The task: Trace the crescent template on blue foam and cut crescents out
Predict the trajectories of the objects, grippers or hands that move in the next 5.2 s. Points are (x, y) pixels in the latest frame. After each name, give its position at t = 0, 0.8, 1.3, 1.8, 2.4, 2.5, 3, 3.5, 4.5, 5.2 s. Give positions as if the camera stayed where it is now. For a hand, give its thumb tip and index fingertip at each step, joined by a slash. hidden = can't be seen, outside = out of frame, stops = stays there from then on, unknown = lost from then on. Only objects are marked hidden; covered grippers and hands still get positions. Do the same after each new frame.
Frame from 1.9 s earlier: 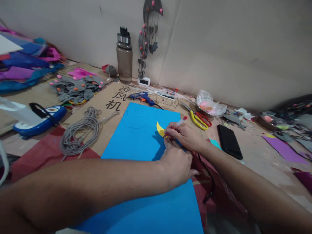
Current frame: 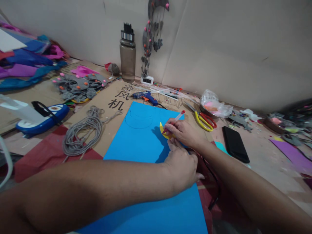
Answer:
white pen with red ends: (176, 120) (175, 117) (174, 115) (174, 114) (178, 112) (182, 112) (191, 125) (191, 124) (180, 115) (176, 116)
left hand: (203, 176)/(187, 153) (203, 176)/(188, 151) (204, 176)/(189, 150) (203, 176)/(188, 149) (203, 176)/(187, 149) (203, 175)/(188, 148) (202, 174)/(185, 149) (190, 151)/(179, 134) (186, 154)/(174, 137) (185, 154)/(175, 136)
right hand: (165, 124)/(165, 133) (163, 121)/(164, 129) (162, 119)/(164, 127) (162, 117)/(163, 125) (166, 112)/(166, 120) (171, 111)/(169, 119) (182, 122)/(178, 125) (181, 122)/(178, 126) (166, 119)/(166, 120) (162, 121)/(163, 124)

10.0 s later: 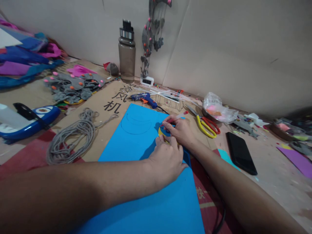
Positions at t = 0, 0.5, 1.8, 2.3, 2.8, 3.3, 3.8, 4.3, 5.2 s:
white pen with red ends: (176, 118) (177, 119) (178, 121) (181, 122) (186, 123) (188, 123) (188, 123) (186, 124) (191, 124)
left hand: (186, 164)/(176, 143) (186, 165)/(176, 143) (186, 164)/(175, 143) (186, 164)/(175, 142) (185, 164)/(173, 144) (180, 163)/(169, 147) (179, 161)/(169, 146) (180, 161)/(169, 147) (180, 161)/(174, 142)
right hand: (163, 122)/(163, 126) (163, 123)/(164, 126) (164, 127)/(166, 129) (168, 129)/(169, 131) (171, 130)/(173, 133) (173, 131)/(174, 134) (174, 130)/(175, 134) (173, 131)/(174, 134) (178, 131)/(178, 134)

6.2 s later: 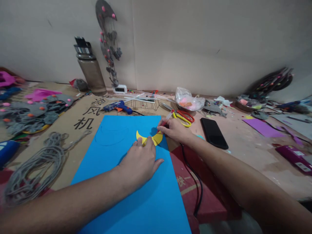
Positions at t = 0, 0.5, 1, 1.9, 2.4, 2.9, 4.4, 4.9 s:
white pen with red ends: (167, 120) (174, 126) (171, 130) (173, 127) (174, 127) (171, 127) (165, 123) (165, 123)
left hand: (161, 158)/(153, 142) (162, 159)/(152, 143) (161, 159)/(151, 145) (162, 160)/(151, 147) (162, 159)/(153, 147) (167, 159)/(156, 144) (168, 163)/(157, 145) (167, 164)/(157, 144)
right hand: (157, 128)/(159, 131) (161, 125)/(158, 125) (160, 129)/(157, 129) (161, 127)/(159, 128) (161, 127)/(159, 128) (162, 128)/(159, 128) (157, 128)/(158, 133) (157, 127)/(158, 133)

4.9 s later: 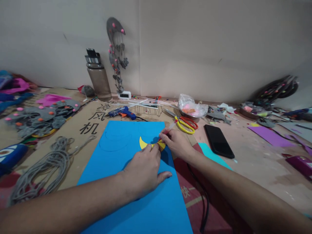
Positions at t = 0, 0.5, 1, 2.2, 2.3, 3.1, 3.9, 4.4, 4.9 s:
white pen with red ends: (169, 129) (169, 129) (170, 128) (173, 126) stops
right hand: (160, 134)/(161, 139) (160, 134)/(161, 140) (161, 133)/(161, 138) (165, 129)/(166, 134) stops

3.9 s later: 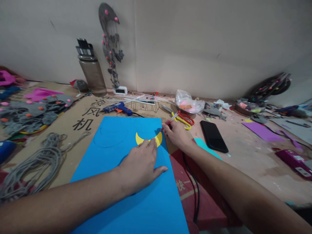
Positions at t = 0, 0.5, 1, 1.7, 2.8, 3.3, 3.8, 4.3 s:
right hand: (163, 124)/(163, 128) (163, 123)/(163, 128) (163, 124)/(164, 129) (164, 125)/(164, 130) (163, 125)/(163, 128) (164, 125)/(164, 130) (164, 127)/(164, 132) (164, 130)/(163, 134)

